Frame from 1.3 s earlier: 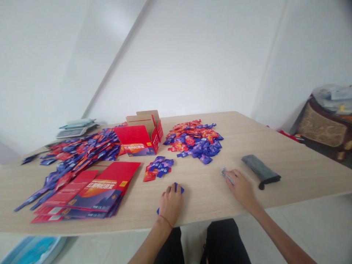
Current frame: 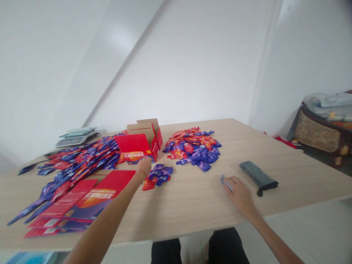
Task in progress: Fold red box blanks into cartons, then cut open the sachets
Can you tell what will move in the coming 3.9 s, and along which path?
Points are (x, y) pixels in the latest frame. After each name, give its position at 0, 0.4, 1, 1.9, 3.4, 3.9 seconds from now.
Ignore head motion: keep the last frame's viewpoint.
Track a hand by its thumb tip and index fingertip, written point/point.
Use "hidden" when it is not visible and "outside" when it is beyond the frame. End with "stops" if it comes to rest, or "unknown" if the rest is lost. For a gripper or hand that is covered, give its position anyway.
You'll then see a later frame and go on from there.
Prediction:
purple sachet: (150, 159) (148, 164) (145, 172) stops
red sachet: hidden hidden hidden hidden (189, 194) (188, 202)
left hand: (155, 163)/(152, 160) (161, 171)/(159, 167) (203, 200)/(209, 187) (187, 166)/(193, 162) (188, 209)/(188, 204) (183, 223)/(188, 217)

